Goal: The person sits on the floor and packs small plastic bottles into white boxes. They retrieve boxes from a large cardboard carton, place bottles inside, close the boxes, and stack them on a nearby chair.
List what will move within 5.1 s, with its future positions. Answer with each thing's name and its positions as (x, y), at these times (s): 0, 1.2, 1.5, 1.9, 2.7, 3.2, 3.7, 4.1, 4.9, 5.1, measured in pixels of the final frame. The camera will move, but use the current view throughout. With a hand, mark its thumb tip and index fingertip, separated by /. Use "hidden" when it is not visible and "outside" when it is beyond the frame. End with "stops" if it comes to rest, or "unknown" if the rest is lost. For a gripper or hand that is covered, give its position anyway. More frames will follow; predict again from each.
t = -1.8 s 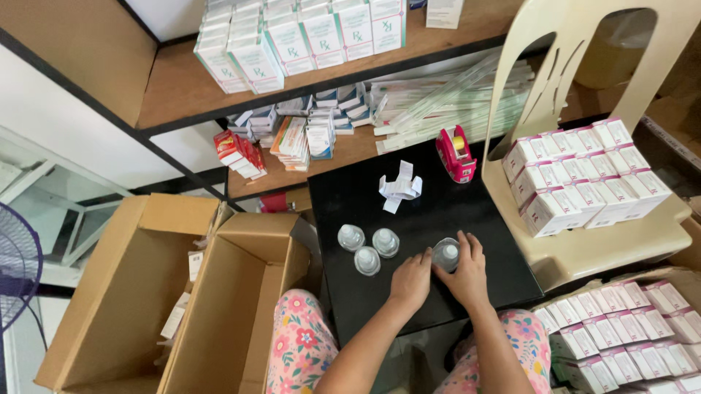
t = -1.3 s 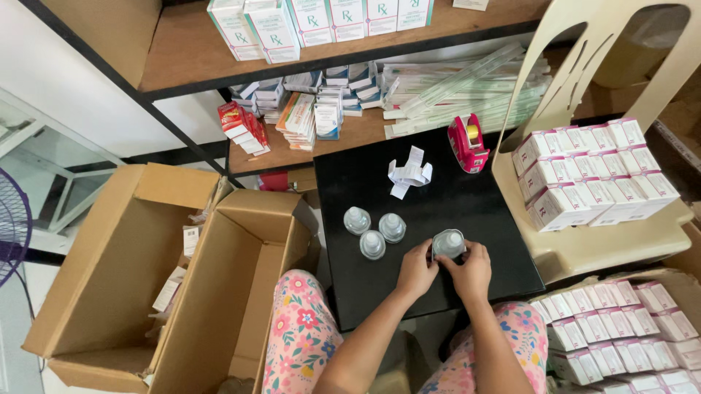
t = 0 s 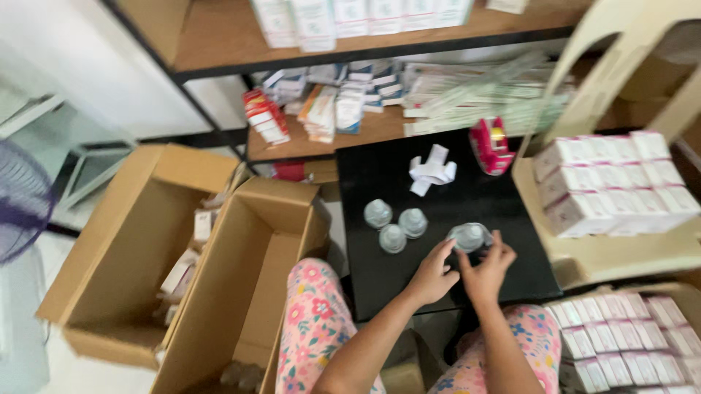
clear plastic bottle: (469, 239) hidden hidden hidden hidden hidden hidden hidden hidden (452, 233)
white and pink medicine box: hidden (211, 271) (211, 271) (211, 271) (208, 257) (207, 259) (215, 258) (207, 270) (190, 234) (245, 235)
white and pink medicine box: hidden (179, 276) (179, 276) (179, 276) (179, 276) (179, 276) (179, 276) (183, 277) (143, 214) (178, 199)
left hand: (457, 272)/(454, 235) (213, 284)/(207, 284) (214, 282)/(214, 284) (221, 288)/(207, 285) (204, 273)/(199, 265) (211, 284)/(200, 266) (223, 267)/(201, 268) (199, 276)/(182, 273) (173, 249)/(166, 237) (215, 246)/(226, 229)
right hand: (460, 252)/(497, 231) (180, 259)/(197, 257) (203, 252)/(211, 252) (198, 246)/(210, 246) (198, 239)/(208, 240) (197, 240)/(208, 239) (195, 240)/(206, 239) (193, 240)/(205, 239) (204, 232)/(202, 229) (268, 213)/(256, 211)

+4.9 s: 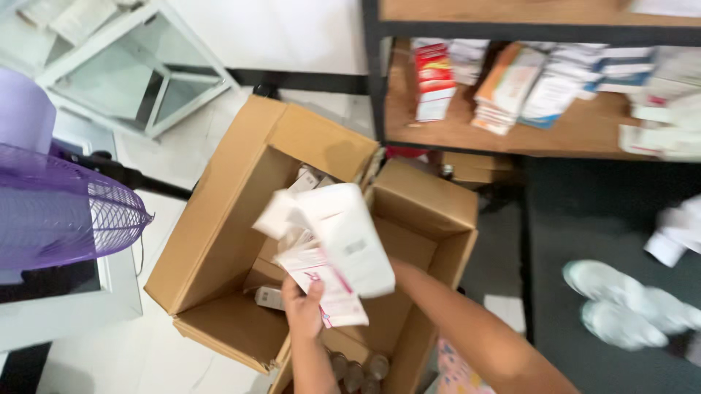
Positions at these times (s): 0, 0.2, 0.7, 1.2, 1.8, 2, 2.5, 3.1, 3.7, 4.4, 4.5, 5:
white and pink medicine box: (340, 257) (413, 278) (643, 292) (541, 279) (689, 364) outside outside outside outside outside outside outside
white and pink medicine box: (282, 217) (334, 211) outside outside outside stops
left hand: (321, 279)/(307, 253) (379, 291)/(383, 258) (615, 311)/(620, 290) (529, 294)/(520, 270) (676, 380)/(643, 328) outside/(672, 338) outside outside outside outside outside outside
right hand: (348, 250)/(338, 238) (486, 283)/(447, 260) outside outside outside outside outside outside outside outside outside outside

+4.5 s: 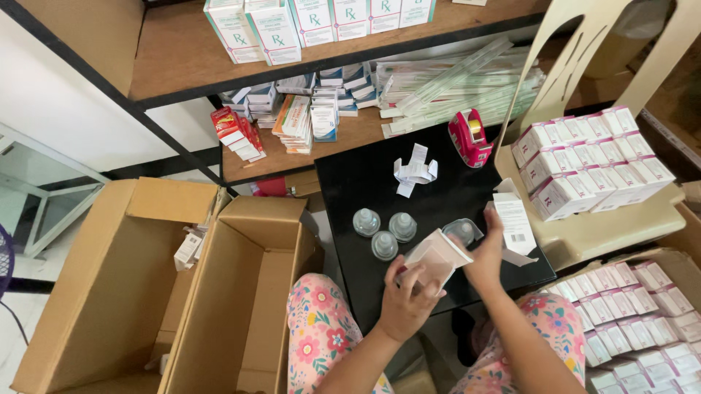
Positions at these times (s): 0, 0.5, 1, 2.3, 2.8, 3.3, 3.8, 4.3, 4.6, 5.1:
clear plastic bottle: (462, 232) (458, 231) (490, 228) (422, 264) (428, 268) stops
white and pink medicine box: (435, 262) (432, 261) (434, 258) (441, 262) (445, 265) (447, 274) (449, 273) (446, 267) stops
left hand: (443, 291)/(436, 281) (433, 281)/(443, 278) (434, 281)/(445, 275) (438, 283)/(415, 243) (436, 288)/(420, 245) stops
right hand: (453, 238)/(492, 214) (447, 242)/(475, 218) (474, 241)/(508, 212) (442, 280)/(429, 243) (449, 281)/(437, 244) (452, 290)/(428, 251) (450, 287)/(431, 251) (441, 277)/(440, 256) (453, 272)/(435, 257) (453, 269)/(433, 256)

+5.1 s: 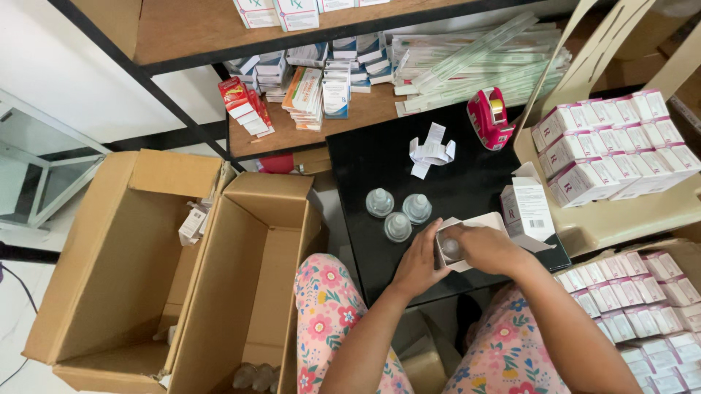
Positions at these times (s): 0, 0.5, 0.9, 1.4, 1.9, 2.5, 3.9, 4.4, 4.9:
white and pink medicine box: (460, 244) (460, 243) (458, 237) (453, 242) (450, 240) (577, 222) (627, 202) stops
left hand: (452, 271)/(439, 221) (450, 270)/(437, 220) (457, 271)/(427, 216) (460, 259)/(448, 236) (460, 266)/(443, 230) (467, 268)/(443, 225) (457, 257)/(449, 235) (460, 257)/(454, 235) (431, 242)/(427, 228)
right hand: (466, 248)/(446, 235) (468, 268)/(450, 254) (457, 277)/(450, 259) (472, 238)/(473, 229) (451, 251)/(455, 244) (584, 245)/(624, 234) (623, 200)/(664, 191) (622, 213)/(664, 205) (430, 210)/(430, 205)

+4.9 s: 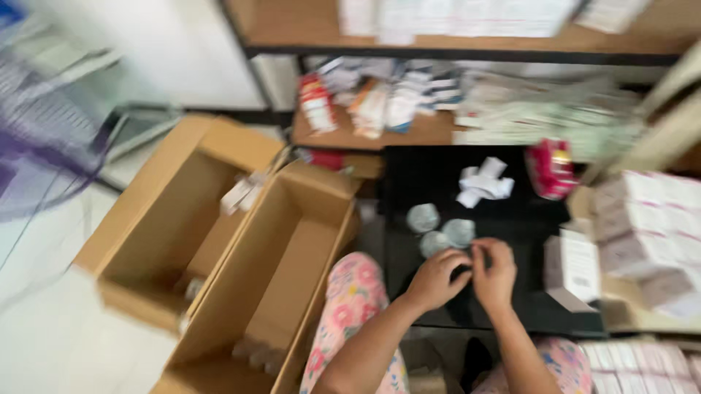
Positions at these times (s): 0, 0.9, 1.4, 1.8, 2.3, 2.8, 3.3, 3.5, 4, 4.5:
clear plastic bottle: hidden hidden hidden (267, 358) (262, 279) (440, 273) (470, 259) stops
clear plastic bottle: hidden hidden hidden hidden (252, 297) (408, 263) (426, 269) hidden hidden hidden
left hand: (468, 274)/(467, 260) (226, 347)/(221, 346) (277, 347)/(273, 354) (277, 344)/(274, 350) (265, 289)/(256, 292) (439, 287)/(421, 277) (448, 278)/(452, 269) (428, 268)/(422, 235) (241, 248)/(238, 246) (222, 242)/(226, 250)
right hand: (474, 244)/(476, 239) (262, 277)/(262, 267) (238, 295)/(236, 287) (241, 298)/(240, 289) (261, 262)/(252, 248) (429, 277)/(438, 250) (458, 266)/(478, 244) (468, 257)/(491, 243) (303, 218)/(302, 198) (242, 230)/(252, 228)

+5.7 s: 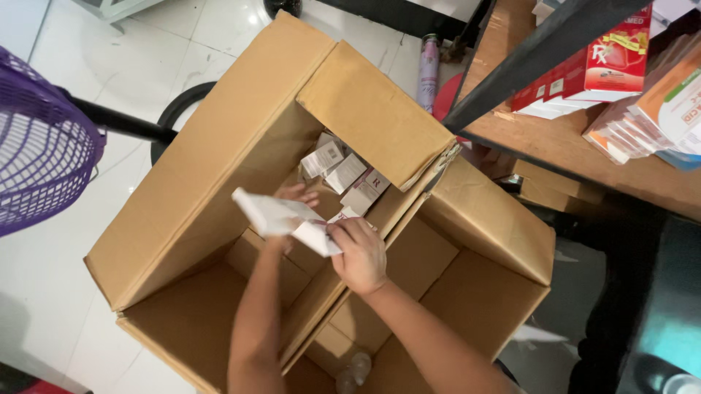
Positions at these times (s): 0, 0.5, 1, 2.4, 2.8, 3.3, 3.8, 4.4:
white and pink medicine box: (287, 220) (279, 240) (280, 241) outside outside stops
left hand: (304, 191)/(305, 173) (368, 208)/(355, 174) (359, 201)/(347, 174) outside outside outside outside outside
right hand: (329, 244)/(327, 230) (336, 247)/(328, 229) (336, 249)/(331, 228) outside outside outside outside outside

